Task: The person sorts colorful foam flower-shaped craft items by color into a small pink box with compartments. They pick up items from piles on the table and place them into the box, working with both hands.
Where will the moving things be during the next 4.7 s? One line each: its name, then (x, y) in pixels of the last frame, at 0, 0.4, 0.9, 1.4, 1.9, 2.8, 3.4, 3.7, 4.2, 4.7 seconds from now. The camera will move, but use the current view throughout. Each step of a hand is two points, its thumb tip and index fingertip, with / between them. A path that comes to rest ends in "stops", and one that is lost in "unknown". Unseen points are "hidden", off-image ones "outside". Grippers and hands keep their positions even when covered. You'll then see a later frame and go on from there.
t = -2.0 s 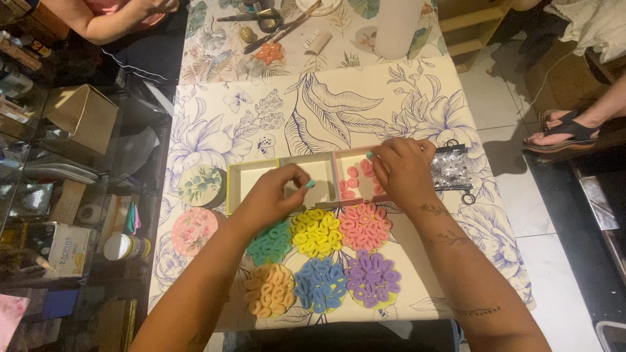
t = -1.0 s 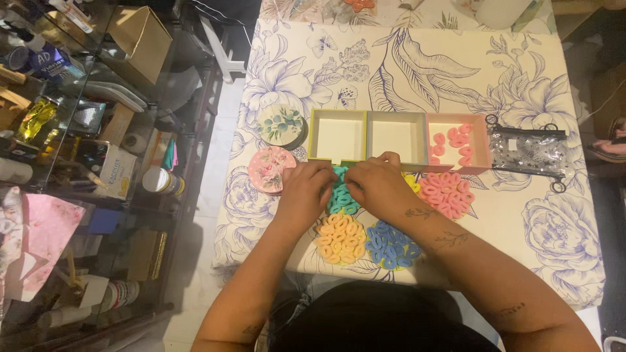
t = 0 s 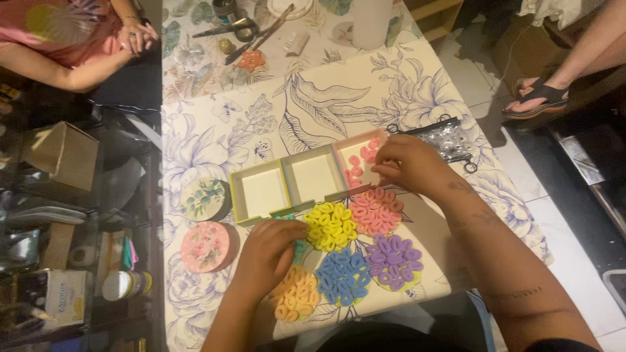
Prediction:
pink foam loop: (354, 160) (354, 160) (354, 160) (354, 160) (354, 160) (354, 160) (354, 160) (356, 162) (362, 170) (368, 178)
left hand: (290, 243)/(306, 237) (331, 208)/(345, 204) (357, 209)/(358, 203) (340, 197)/(344, 194) (340, 175)/(343, 177) (363, 170)/(356, 166) (386, 209)/(386, 202) (356, 174)/(357, 170) (354, 158)/(351, 152) (373, 182)/(370, 175)
right hand: (374, 170)/(379, 166) (365, 177)/(363, 170) (367, 167)/(364, 164) (387, 200)/(380, 197) (383, 204)/(375, 204) (393, 169)/(387, 169) (400, 156)/(393, 156) stops

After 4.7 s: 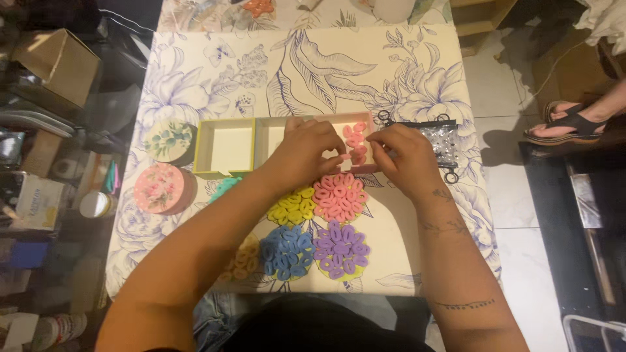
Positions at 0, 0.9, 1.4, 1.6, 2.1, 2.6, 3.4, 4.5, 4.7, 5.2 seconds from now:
pink foam loop: (328, 164) (328, 164) (328, 164) (328, 164) (328, 164) (328, 164) (328, 164) (346, 167) hidden hidden
left hand: (340, 162)/(340, 154) (324, 164)/(324, 158) (327, 165)/(328, 159) (326, 157)/(327, 155) (326, 141)/(331, 138) (351, 174)/(353, 171) (326, 155)/(328, 150) (334, 166)/(343, 164) (347, 163)/(350, 160) (348, 158)/(347, 154)

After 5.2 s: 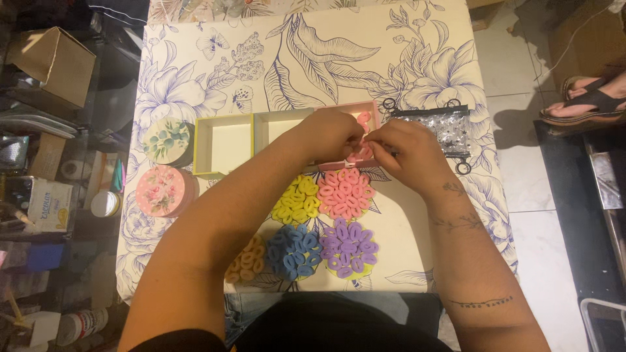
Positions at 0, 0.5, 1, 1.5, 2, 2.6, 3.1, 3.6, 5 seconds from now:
left hand: (351, 151)/(350, 147) (355, 156)/(353, 150) (345, 176)/(342, 168) (345, 166)/(346, 163) (354, 128)/(354, 125) (351, 135)/(349, 129) (341, 163)/(340, 159) (350, 185)/(347, 181) (348, 159)/(348, 154)

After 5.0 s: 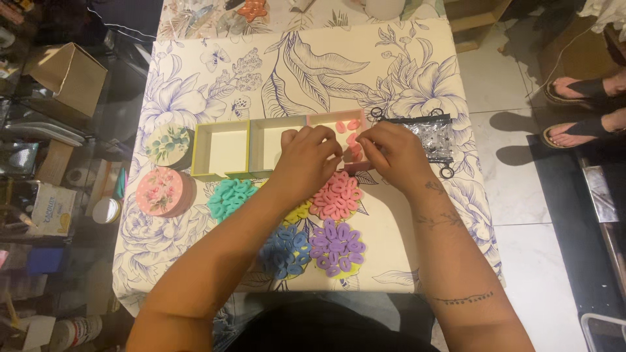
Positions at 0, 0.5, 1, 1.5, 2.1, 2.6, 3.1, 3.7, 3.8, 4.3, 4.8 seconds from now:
pink foam loop: (356, 150) (356, 150) (356, 150) (356, 150) (356, 150) (356, 150) (356, 150) (356, 150) (356, 150) (350, 143) (331, 175)
pink foam loop: (358, 157) (358, 157) (358, 157) (358, 157) (359, 154) (357, 153) (347, 183) (342, 178) hidden hidden hidden
pink foam loop: (340, 127) (343, 125) (329, 179) (320, 182) hidden hidden hidden hidden hidden hidden hidden
left hand: (336, 162)/(336, 157) (338, 130)/(339, 125) (322, 186)/(326, 179) (314, 189)/(318, 183) (353, 160)/(354, 159) (351, 158)/(347, 161) (336, 197)/(343, 188) (336, 183)/(337, 177) (337, 165)/(338, 158) (344, 149)/(346, 142) (325, 181)/(326, 174)

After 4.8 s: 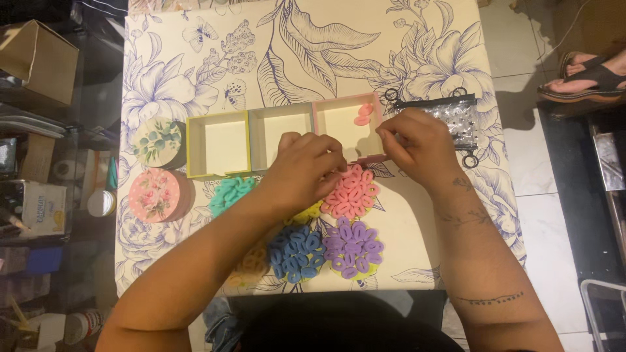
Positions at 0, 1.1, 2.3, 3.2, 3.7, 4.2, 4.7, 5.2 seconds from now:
pink foam loop: (367, 110) (367, 110) (367, 110) (368, 136) (369, 154) (349, 170) hidden hidden
pink foam loop: (362, 120) (365, 116) (343, 173) hidden hidden hidden hidden hidden
left hand: (337, 179)/(338, 171) (355, 133)/(362, 121) (338, 192)/(339, 184) (363, 114)/(366, 108) (363, 158)/(361, 152) (340, 185)/(342, 179) (335, 180)/(342, 177) (257, 231)/(283, 217)
right hand: (382, 130)/(381, 133) (388, 126)/(385, 129) (385, 126)/(383, 129) (388, 127)/(386, 129) (389, 126)/(387, 128) (389, 127)/(385, 129) (386, 127)/(382, 129) (361, 179)/(353, 170)

